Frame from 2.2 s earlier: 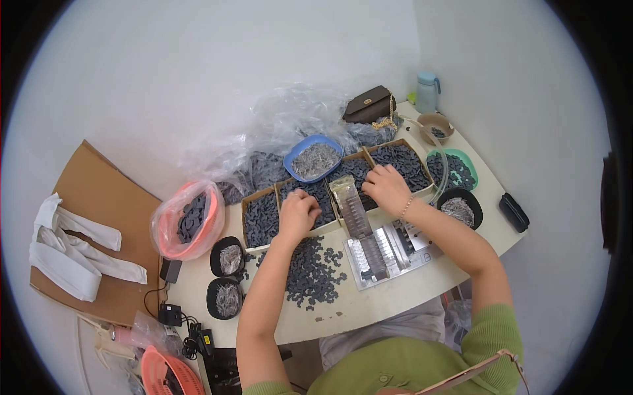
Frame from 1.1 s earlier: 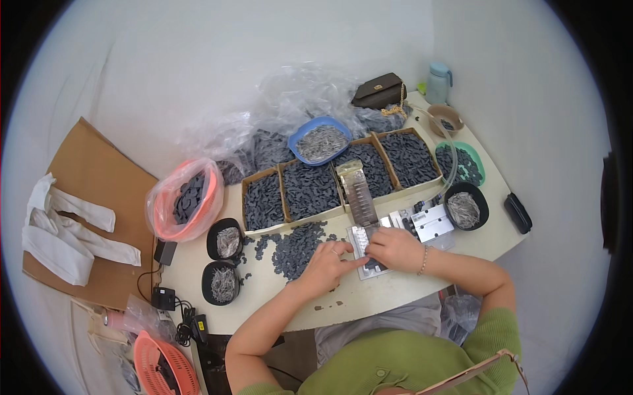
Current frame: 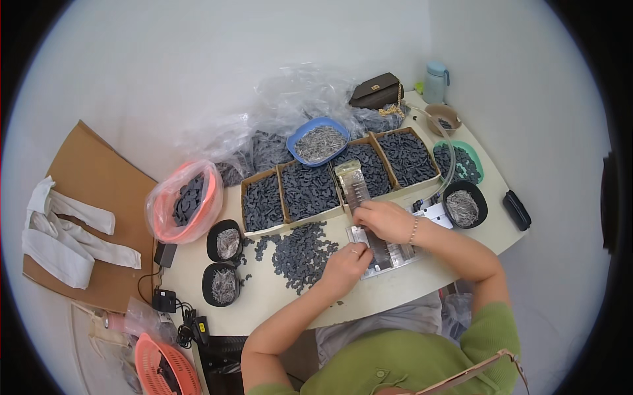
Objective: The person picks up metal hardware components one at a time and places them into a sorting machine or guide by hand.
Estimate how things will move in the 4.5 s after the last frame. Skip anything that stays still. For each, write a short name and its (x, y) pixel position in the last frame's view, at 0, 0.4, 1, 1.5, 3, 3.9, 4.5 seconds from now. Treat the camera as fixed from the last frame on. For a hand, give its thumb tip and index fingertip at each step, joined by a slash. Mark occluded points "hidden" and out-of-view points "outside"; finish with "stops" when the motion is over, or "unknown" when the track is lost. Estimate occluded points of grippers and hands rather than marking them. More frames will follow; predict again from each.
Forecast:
left hand: (362, 260)/(366, 253) (360, 275)/(368, 254) (368, 275)/(369, 264) (369, 285)/(372, 265) (357, 251)/(366, 241) (322, 234)/(323, 231) (361, 237)/(359, 233)
right hand: (365, 226)/(360, 222) (373, 241)/(367, 235) (373, 251)/(367, 245) (375, 260)/(371, 254) (396, 234)/(394, 217) (456, 173)/(457, 168) (457, 154)/(461, 158)

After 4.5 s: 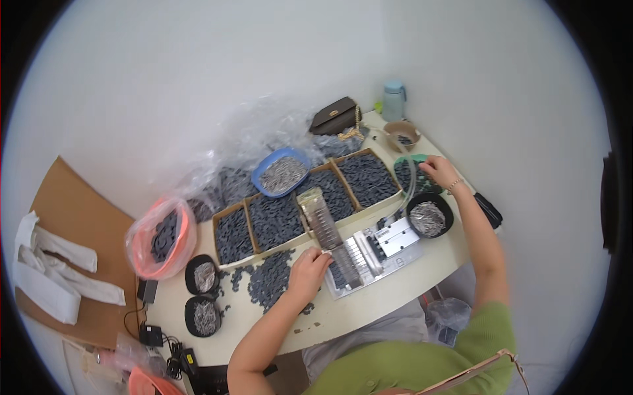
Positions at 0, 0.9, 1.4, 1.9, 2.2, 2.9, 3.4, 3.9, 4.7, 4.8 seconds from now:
left hand: (331, 260)/(328, 256) (311, 276)/(308, 268) (331, 262)/(329, 256) (295, 273)/(292, 270) (202, 309)/(199, 308) (200, 316)/(196, 314) (283, 299)/(278, 292) (343, 283)/(343, 277) (209, 285)/(207, 284) (208, 284)/(205, 283)
right hand: (420, 166)/(424, 169) (334, 251)/(335, 248) (337, 251)/(337, 246) (341, 263)/(334, 255) (384, 234)/(375, 228) (430, 218)/(430, 214) (359, 275)/(359, 272) (369, 287)/(357, 276) (346, 237)/(338, 235) (335, 223)/(329, 219)

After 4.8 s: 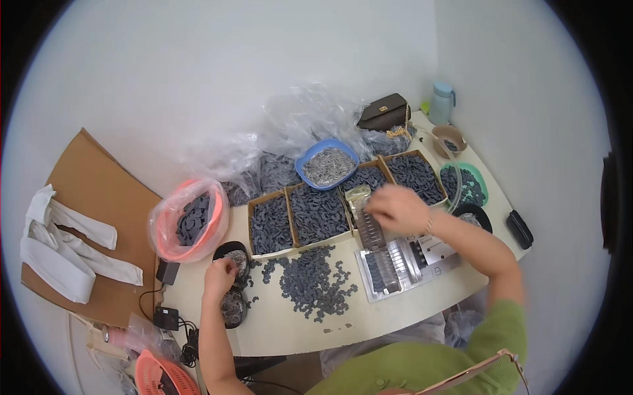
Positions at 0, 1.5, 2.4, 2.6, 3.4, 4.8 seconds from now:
left hand: (235, 271)/(232, 269) (377, 293)/(369, 266) (377, 281)/(371, 261) (376, 279)/(368, 254) (384, 298)/(375, 271) (381, 295)/(365, 264)
right hand: (379, 223)/(374, 219) (378, 251)/(378, 247) (390, 263)/(381, 252) (394, 262)/(384, 250) (399, 277)/(388, 264) (362, 199)/(358, 182)

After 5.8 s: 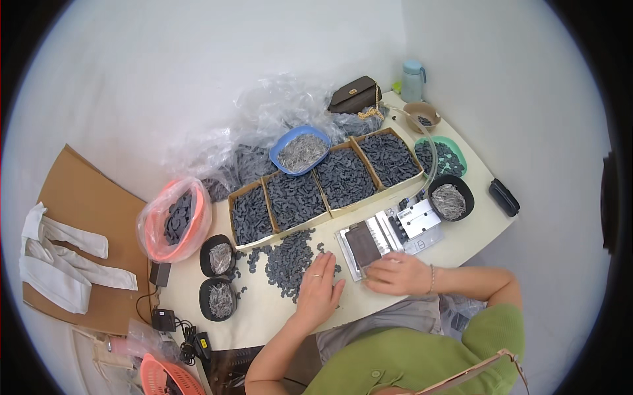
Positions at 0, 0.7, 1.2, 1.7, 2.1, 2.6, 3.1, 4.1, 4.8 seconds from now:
hinged metal jig lid: (363, 245) (341, 198) stops
left hand: (343, 282)/(334, 258) (348, 255)/(348, 251) (211, 210)/(206, 202) (268, 214)/(268, 211) (361, 284)/(366, 269) (365, 285)/(367, 270) (301, 204)/(298, 199) (347, 270)/(347, 257) (349, 250)/(350, 246)
right hand: (381, 283)/(370, 277) (393, 158)/(389, 154) (395, 156)/(387, 154) (380, 216)/(377, 211) (371, 253)/(367, 249) (371, 266)/(364, 260) (373, 274)/(370, 270) (357, 198)/(352, 194) (373, 267)/(362, 261)

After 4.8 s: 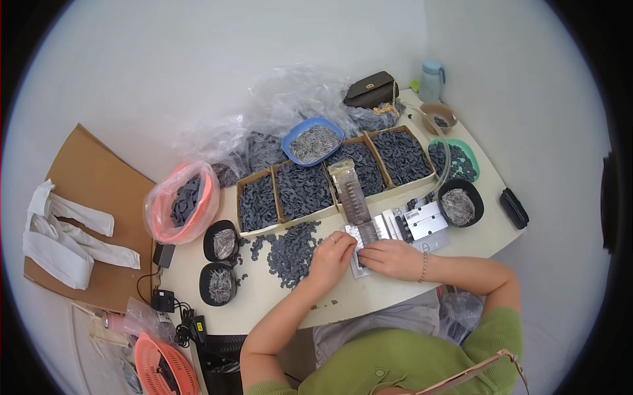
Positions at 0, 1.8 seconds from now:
left hand: (352, 246)/(353, 243) (332, 249)/(335, 243)

